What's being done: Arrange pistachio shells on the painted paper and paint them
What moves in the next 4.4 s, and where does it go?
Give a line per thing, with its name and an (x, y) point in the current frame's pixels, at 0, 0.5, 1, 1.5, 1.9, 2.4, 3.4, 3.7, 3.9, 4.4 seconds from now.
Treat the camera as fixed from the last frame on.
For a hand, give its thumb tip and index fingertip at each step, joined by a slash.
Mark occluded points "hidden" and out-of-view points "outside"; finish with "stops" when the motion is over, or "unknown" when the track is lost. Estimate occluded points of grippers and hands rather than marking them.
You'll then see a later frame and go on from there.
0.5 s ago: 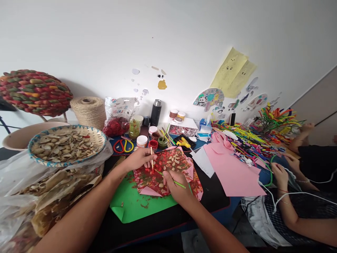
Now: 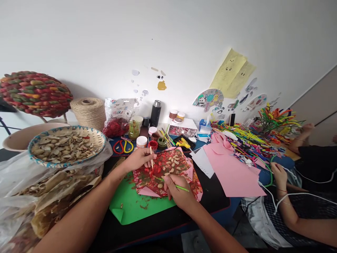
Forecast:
green paintbrush: (176, 186) (178, 180) (179, 181) (176, 183) (176, 183) (171, 183) (186, 182) (196, 177) (196, 176) (196, 173)
thin wooden stick: (152, 158) (150, 159) (151, 158) (151, 158) (151, 158) (151, 158) (153, 155) (160, 158) (161, 159) (164, 157)
left hand: (159, 157)/(153, 160) (159, 159)/(152, 162) (159, 157)/(153, 160) (159, 157)/(153, 160) (159, 157)/(153, 160) (158, 157)/(152, 160) (160, 153)/(155, 158) (167, 159)/(164, 164) (167, 159)/(163, 165) (169, 158)/(166, 163)
right hand: (165, 176)/(166, 191) (169, 170)/(168, 185) (170, 170)/(168, 186) (167, 172)/(166, 188) (167, 173)/(167, 190) (161, 173)/(161, 190) (178, 172)/(175, 188) (188, 165)/(185, 180) (189, 165)/(186, 178) (188, 162)/(185, 176)

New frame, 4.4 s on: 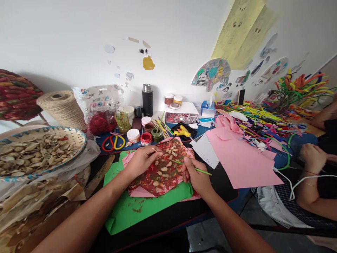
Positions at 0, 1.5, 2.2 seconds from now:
green paintbrush: (195, 169) (185, 174) (184, 175)
right hand: (184, 158)/(182, 172) (173, 166)/(170, 176) (173, 164)/(172, 179)

